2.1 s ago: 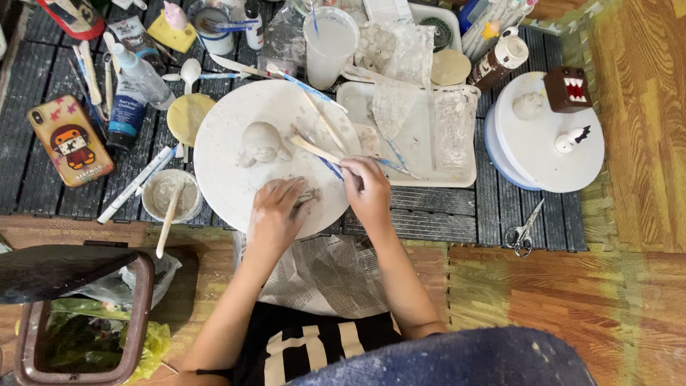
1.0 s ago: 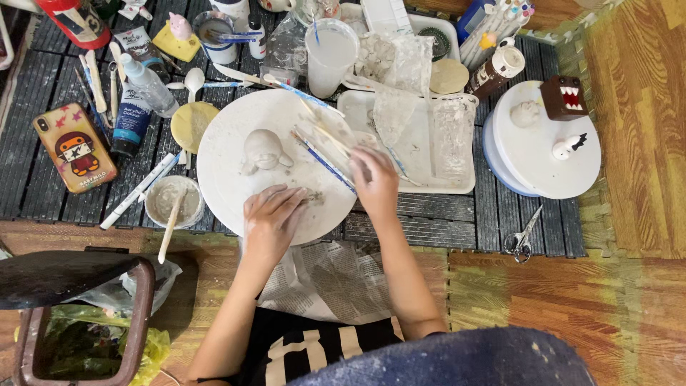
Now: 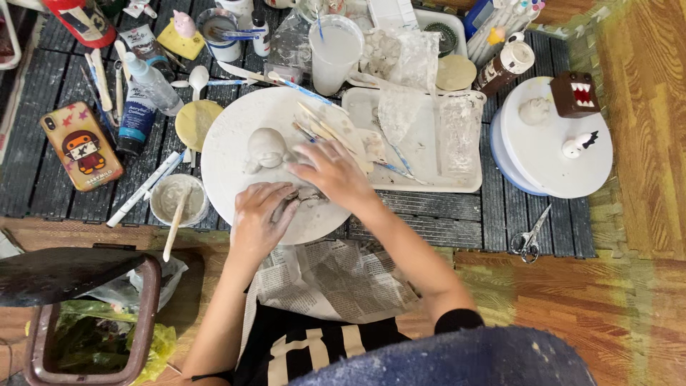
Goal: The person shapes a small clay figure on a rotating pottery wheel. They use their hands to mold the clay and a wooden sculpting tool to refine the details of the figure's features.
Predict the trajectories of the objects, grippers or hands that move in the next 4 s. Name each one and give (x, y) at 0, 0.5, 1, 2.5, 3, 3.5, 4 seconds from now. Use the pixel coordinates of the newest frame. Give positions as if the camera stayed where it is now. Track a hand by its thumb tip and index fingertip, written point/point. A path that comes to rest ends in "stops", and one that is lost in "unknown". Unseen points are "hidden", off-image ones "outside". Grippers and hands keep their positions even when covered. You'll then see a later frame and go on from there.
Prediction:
right hand: (307, 172)/(289, 165) (305, 172)/(296, 166) (301, 173)/(304, 157) (309, 190)/(307, 181) (309, 206)/(305, 189) (305, 191)/(303, 181) (310, 191)/(298, 180)

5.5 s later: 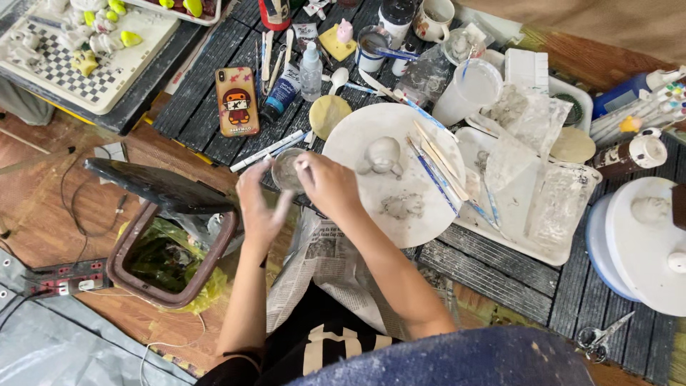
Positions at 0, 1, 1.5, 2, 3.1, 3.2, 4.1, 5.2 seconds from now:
small lump of gray clay: (403, 206) (403, 206) (403, 206) (403, 206) (416, 208) stops
flat wooden stick: (300, 166) (310, 164) (313, 161) (320, 158) (444, 230) (443, 232) (461, 230) (441, 238)
small cup of clay slip: (289, 172) (295, 166) (295, 163) (295, 166) (314, 166) stops
left hand: (293, 188)/(265, 160) (319, 184)/(269, 146) (318, 181)/(273, 142) (319, 183)/(273, 145) (408, 231)/(409, 196) (409, 229)/(408, 197) stops
right hand: (298, 165)/(299, 160) (307, 162)/(303, 165) (308, 161)/(307, 156) (330, 151)/(317, 153) (467, 243)/(456, 238) (468, 246)/(456, 242) (489, 244)/(481, 239) (465, 251)/(452, 249)

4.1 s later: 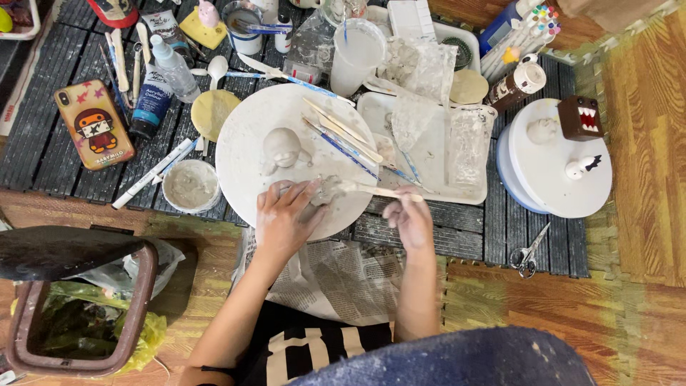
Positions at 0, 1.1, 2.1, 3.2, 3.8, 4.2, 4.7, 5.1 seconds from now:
small lump of gray clay: (323, 192) (320, 192) (319, 192) (324, 189) (313, 196) (312, 195) (307, 195) (307, 199)
flat wooden stick: (379, 191) (363, 206) (380, 210) (164, 205) (168, 192) (157, 198) stops
left hand: (324, 210)/(318, 180) (322, 207)/(316, 179) (322, 208)/(316, 178) (160, 210)/(151, 217) (170, 172)/(148, 167) (257, 207)/(251, 197) (302, 204)/(298, 195) (304, 206)/(300, 194)
right hand: (407, 195)/(400, 193) (387, 210)/(375, 212) (387, 216)/(380, 208) (323, 198)/(327, 168) (329, 198)/(322, 187) (328, 202)/(319, 177) (316, 206)/(314, 189) (318, 199)/(312, 188)

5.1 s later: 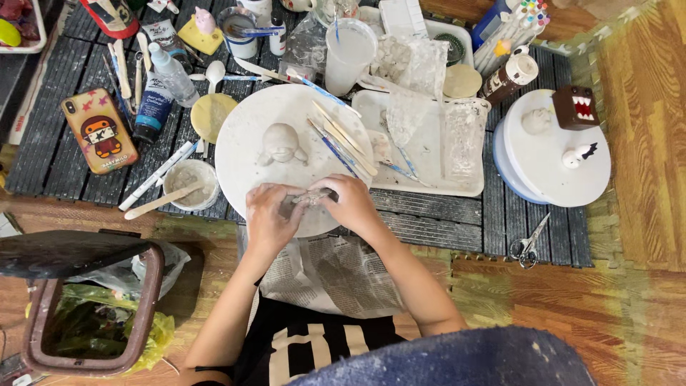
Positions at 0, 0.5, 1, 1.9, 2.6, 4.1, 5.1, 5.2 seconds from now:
left hand: (306, 205)/(300, 194) (296, 210)/(300, 191) (303, 190)/(296, 183) (320, 212)/(311, 177) (315, 213)/(311, 189) (311, 206)/(308, 184) (310, 196)/(311, 181) (314, 197)/(312, 183)
right hand: (319, 198)/(313, 187) (319, 202)/(309, 185) (315, 212)/(314, 188) (322, 206)/(324, 178) (321, 210)/(317, 189) (320, 209)/(324, 180) (319, 187)/(316, 179) (321, 187)/(318, 177)

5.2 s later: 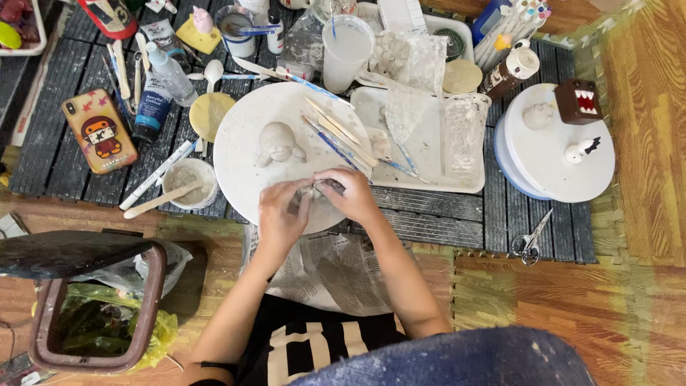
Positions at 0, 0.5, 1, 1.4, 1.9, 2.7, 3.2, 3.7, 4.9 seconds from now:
left hand: (311, 196)/(309, 182) (313, 219)/(304, 196) (303, 210)/(300, 187) (299, 208)/(296, 190) (295, 211)/(303, 196) (304, 214)/(301, 195) (295, 205)/(290, 195) (296, 211)/(292, 198) (300, 205)/(299, 189)
right hand: (318, 186)/(316, 176) (320, 206)/(313, 182) (321, 199)/(311, 186) (316, 207)/(311, 186) (296, 216)/(294, 172) (319, 214)/(330, 173) (317, 197)/(311, 184) (318, 190)/(316, 168) (314, 195)/(311, 184)

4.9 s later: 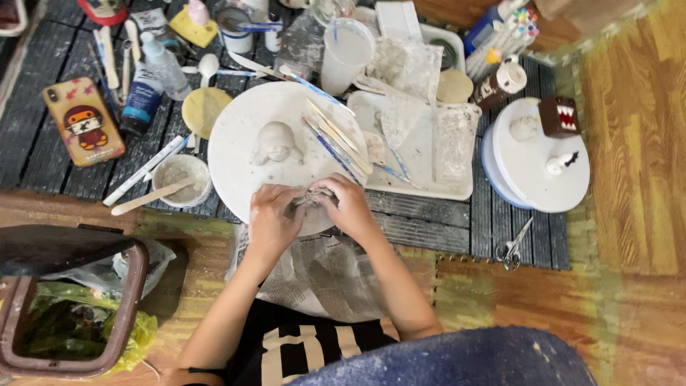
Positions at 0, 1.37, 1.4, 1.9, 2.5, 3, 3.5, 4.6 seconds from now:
small lump of gray clay: (310, 198) (327, 180) (329, 177) (345, 159) (315, 200) (323, 205) (331, 210) (333, 200)
left hand: (303, 207)/(303, 191) (317, 185)/(317, 173) (319, 180)/(319, 170) (325, 168)/(334, 153) (312, 217)/(307, 198) (313, 216)/(307, 204) (317, 229)/(314, 221) (327, 206)/(327, 191)
right hand: (317, 198)/(315, 187) (332, 185)/(338, 164) (335, 179)/(341, 160) (350, 170)/(354, 148) (323, 202)/(324, 194) (326, 211)/(324, 193) (334, 218)/(340, 194) (338, 199)/(337, 189)

